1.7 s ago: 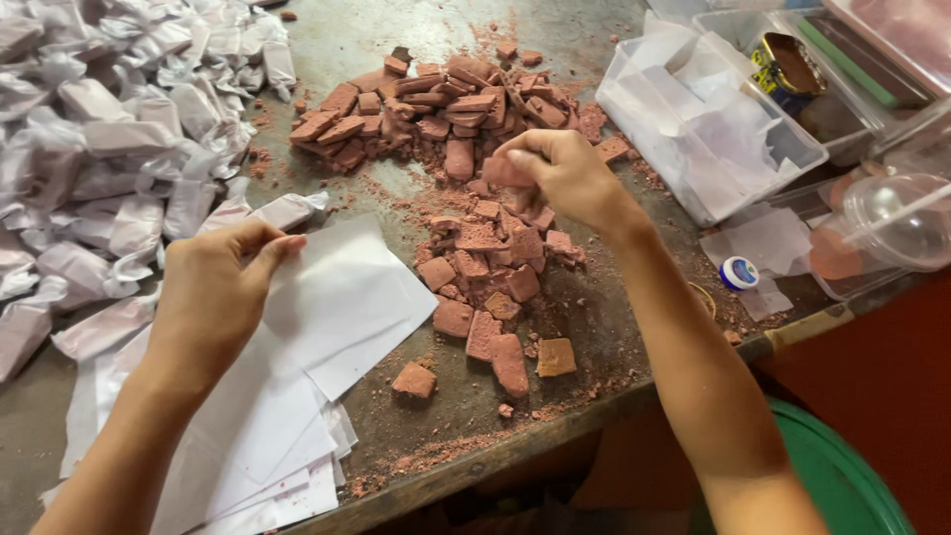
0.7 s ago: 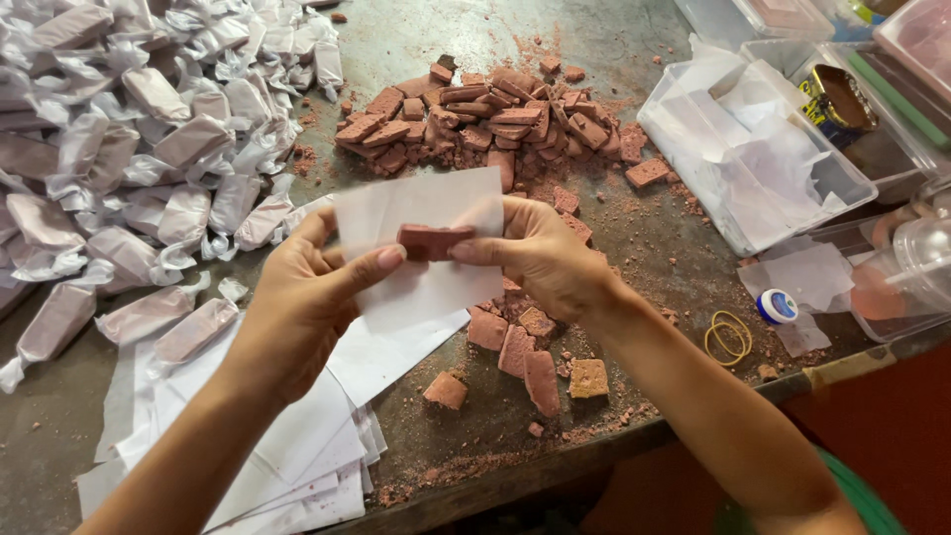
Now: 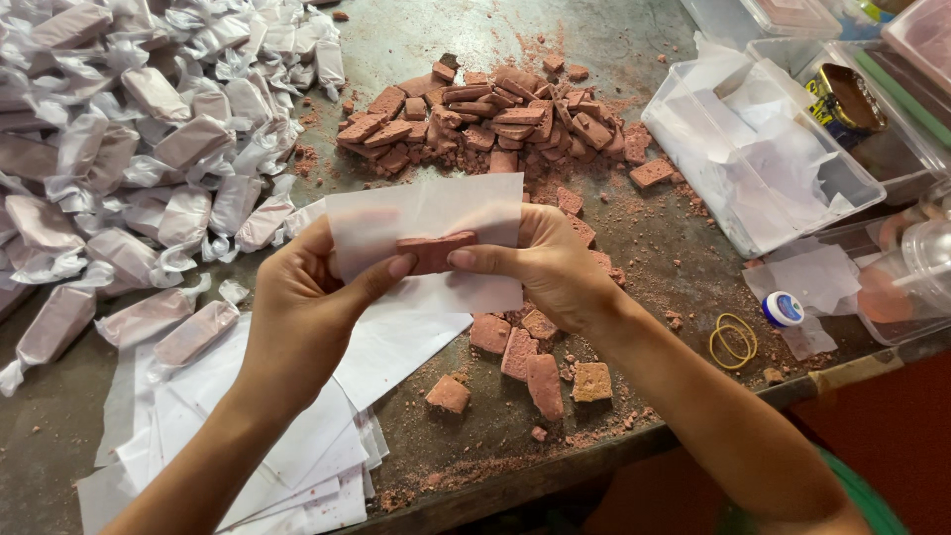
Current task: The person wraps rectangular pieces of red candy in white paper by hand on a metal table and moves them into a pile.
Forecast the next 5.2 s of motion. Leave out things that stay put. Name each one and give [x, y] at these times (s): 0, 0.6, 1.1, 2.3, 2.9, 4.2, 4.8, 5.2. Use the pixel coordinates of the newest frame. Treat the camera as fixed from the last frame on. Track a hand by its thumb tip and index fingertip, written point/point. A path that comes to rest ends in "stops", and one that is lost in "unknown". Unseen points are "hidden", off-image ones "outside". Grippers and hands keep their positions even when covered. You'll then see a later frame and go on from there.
red rectangular candy: [435, 251] [448, 227] [427, 269] [430, 265] [400, 265] [428, 277] [447, 265] [452, 248]
white wrapping paper sheet: [428, 242] [441, 222] [422, 250] [425, 261] [407, 256] [427, 274] [447, 265] [452, 248]
left hand: [407, 266]/[400, 218] [424, 298]/[397, 194] [422, 270]/[345, 193] [424, 281]/[411, 245] [403, 258]/[403, 248] [439, 283]/[428, 280] [439, 298]/[430, 273] [416, 285]/[421, 238]
right hand: [459, 261]/[447, 242] [482, 231]/[467, 221] [437, 273]/[453, 162] [460, 278]/[450, 186] [497, 219]/[465, 220] [445, 292]/[438, 265] [474, 257]/[472, 242] [486, 222]/[493, 226]

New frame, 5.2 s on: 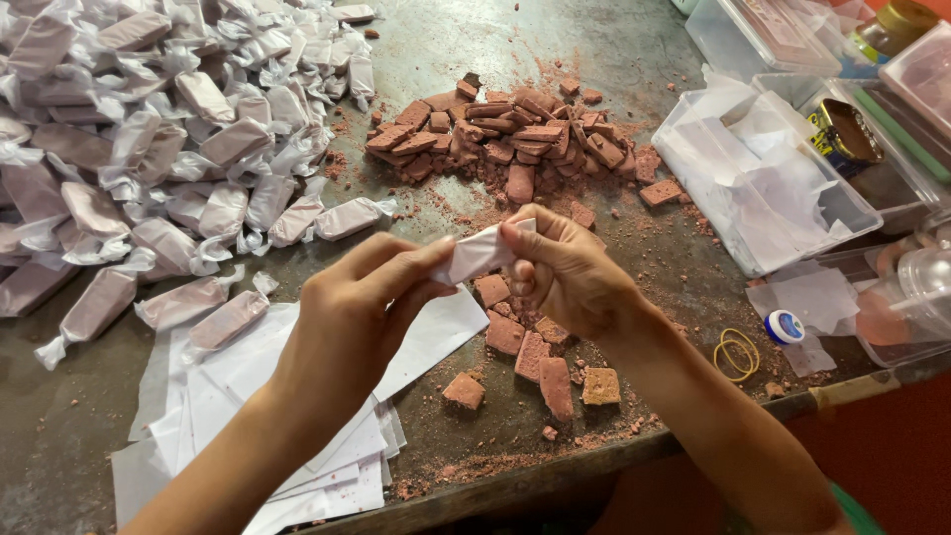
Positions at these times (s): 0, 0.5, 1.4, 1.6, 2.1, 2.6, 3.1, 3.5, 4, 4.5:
red rectangular candy: hidden hidden [569, 187] [570, 188] [570, 184] [545, 199] [515, 207] [467, 233] [453, 260] [454, 255]
white wrapping paper sheet: hidden [438, 318] [389, 267] [381, 267] [360, 238] [359, 238] [371, 201] [434, 218] [445, 240] [445, 237]
left hand: [445, 285]/[453, 241] [457, 294]/[438, 302] [352, 250]/[348, 239] [343, 236]/[333, 245] [322, 228]/[326, 214] [322, 219]/[315, 221] [367, 221]/[351, 214] [466, 252]/[439, 172] [442, 262]/[429, 187] [442, 256]/[428, 216]
right hand: [509, 232]/[515, 236] [490, 242]/[498, 239] [586, 184]/[582, 176] [587, 186]/[582, 172] [584, 175]/[582, 172] [564, 190]/[555, 181] [549, 200]/[540, 187] [499, 228]/[489, 216] [501, 252]/[496, 232] [486, 271]/[466, 250]

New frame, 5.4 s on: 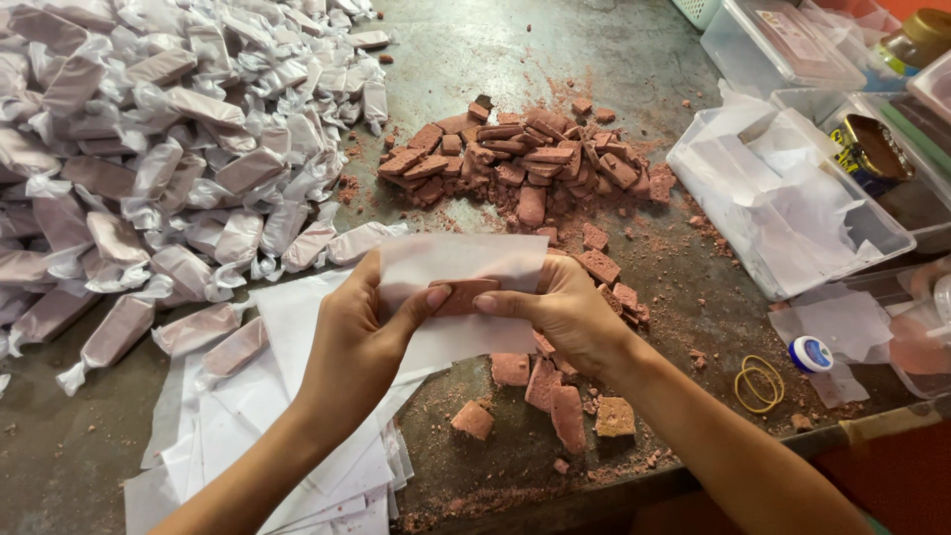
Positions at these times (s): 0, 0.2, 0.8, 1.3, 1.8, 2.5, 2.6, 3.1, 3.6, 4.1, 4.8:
red rectangular candy: hidden hidden hidden hidden hidden hidden hidden hidden hidden [552, 181] [448, 290]
white wrapping paper sheet: hidden hidden hidden hidden hidden [349, 325] [349, 325] [351, 281] [362, 299] [371, 294] [431, 305]
red rectangular candy: [530, 205] [530, 205] [530, 205] [530, 205] [530, 205] [530, 205] [530, 205] [528, 243] [522, 269] [522, 269] hidden
left hand: [444, 295]/[419, 297] [442, 285]/[435, 246] [444, 293]/[421, 291] [454, 323]/[471, 300] [458, 323]/[461, 263] [223, 176]/[205, 115] [320, 220]/[321, 187] [316, 268]/[320, 238] [331, 266]/[326, 234] [344, 266]/[338, 260] [423, 296]/[402, 222]
right hand: [481, 305]/[465, 281] [488, 296]/[476, 272] [514, 315]/[483, 235] [495, 302]/[494, 307] [515, 260]/[525, 260] [580, 196]/[572, 199] [612, 189]/[601, 184] [582, 219]/[555, 201] [607, 195]/[578, 195] [567, 183]/[563, 169] [472, 276]/[470, 262]

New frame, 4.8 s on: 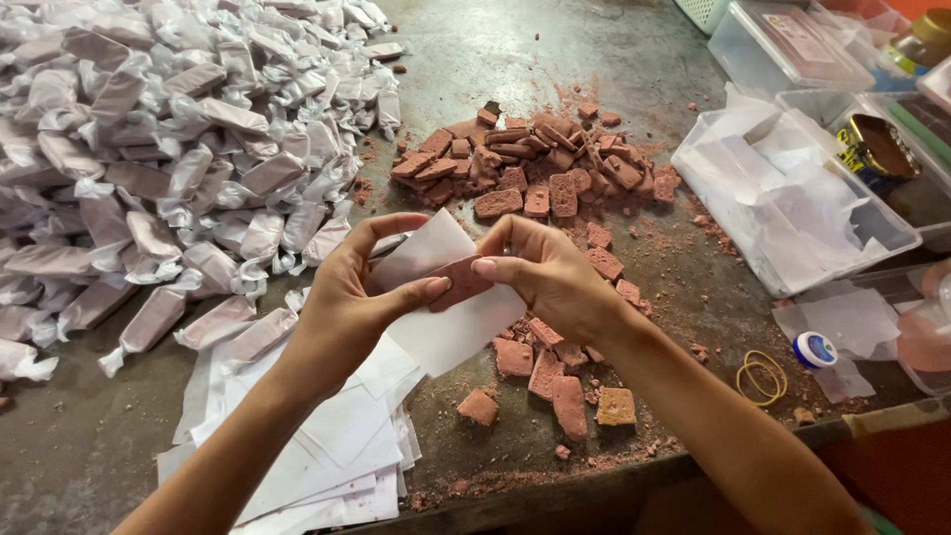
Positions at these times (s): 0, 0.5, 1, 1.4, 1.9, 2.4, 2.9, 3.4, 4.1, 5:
white wrapping paper sheet: [443, 294] [447, 276] [452, 267] [457, 270] [466, 255] [460, 264] [458, 266] [459, 276] hidden hidden
pile of wrapped candies: [178, 152] [178, 152] [178, 152] [178, 152] [178, 152] [178, 152] [178, 152] [178, 152] outside [47, 81]
left hand: [436, 287]/[417, 220] [425, 277]/[389, 219] [433, 273]/[404, 209] [431, 269]/[407, 213] [458, 294]/[436, 286] [446, 283]/[423, 211] [445, 288]/[438, 254] [434, 272]/[421, 297] [294, 217]/[248, 142] [251, 100]/[226, 87]
right hand: [482, 269]/[480, 257] [479, 278]/[478, 268] [488, 263]/[477, 239] [482, 276]/[467, 266] [485, 283]/[468, 276] [481, 275]/[472, 269] [497, 259]/[494, 244] [508, 258]/[520, 263] [524, 247]/[508, 239] [565, 233]/[555, 231]

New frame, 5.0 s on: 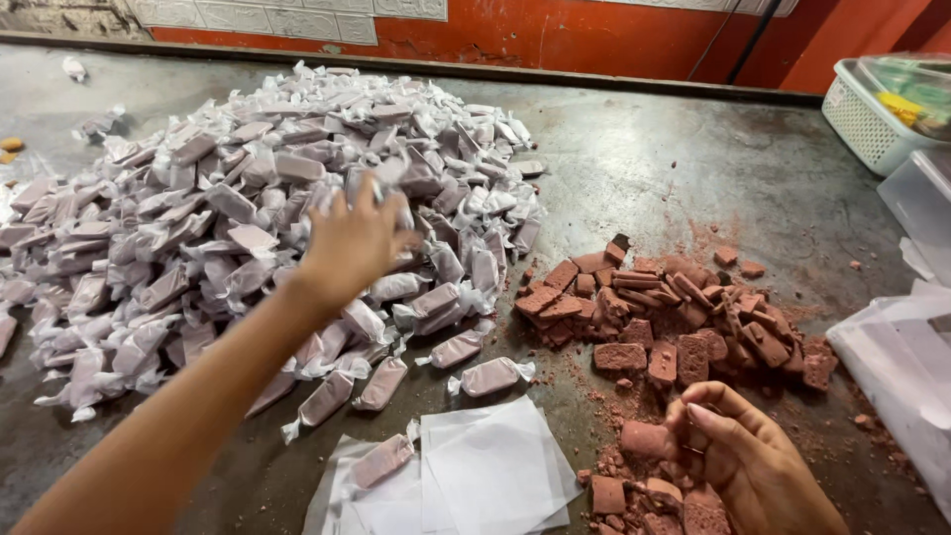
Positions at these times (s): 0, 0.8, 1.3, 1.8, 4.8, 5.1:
pile of wrapped candies: [282, 230] [277, 203] [280, 195] [306, 185] [284, 181] [268, 178]
left hand: [416, 234]/[397, 216] [368, 202]/[360, 179] [493, 364]/[513, 312] [456, 204]/[461, 177] [25, 259]/outside [215, 163]/[223, 212]
right hand: [698, 412]/[685, 405] [735, 417]/[724, 404] [716, 418]/[702, 410] [719, 415]/[706, 410] unknown

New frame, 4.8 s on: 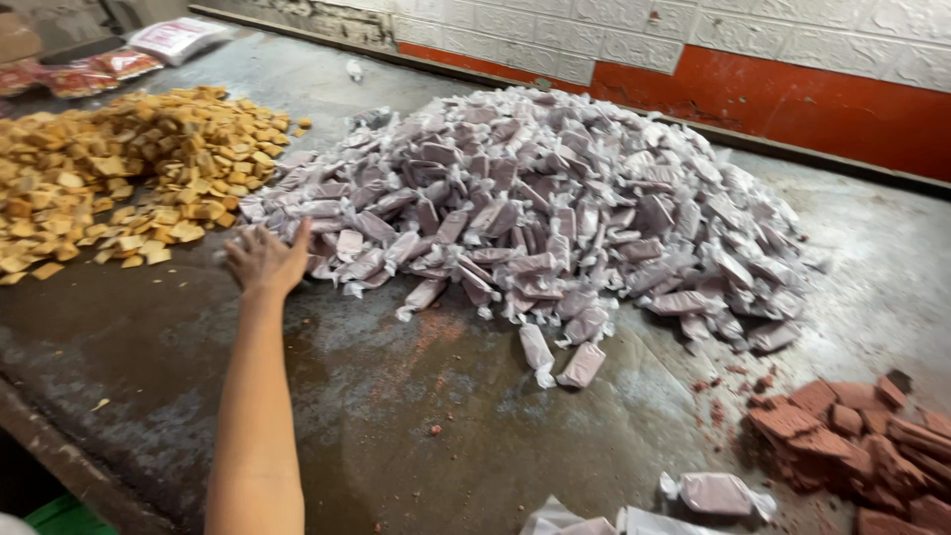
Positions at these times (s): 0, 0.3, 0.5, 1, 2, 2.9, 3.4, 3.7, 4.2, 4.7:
pile of wrapped candies: [528, 208] [542, 209] [546, 211] [735, 382] stops
candy wrapped in white paper: [716, 495] [716, 495] [716, 495] [714, 494] outside hidden hidden hidden hidden hidden
candy wrapped in white paper: [587, 528] [587, 528] [587, 528] [587, 528] [587, 528] [605, 505] hidden hidden hidden hidden
left hand: [311, 222]/[257, 229] [487, 181]/[458, 221] [495, 198]/[432, 199] outside/[705, 490] outside outside outside outside/[685, 531] outside/[708, 522] outside

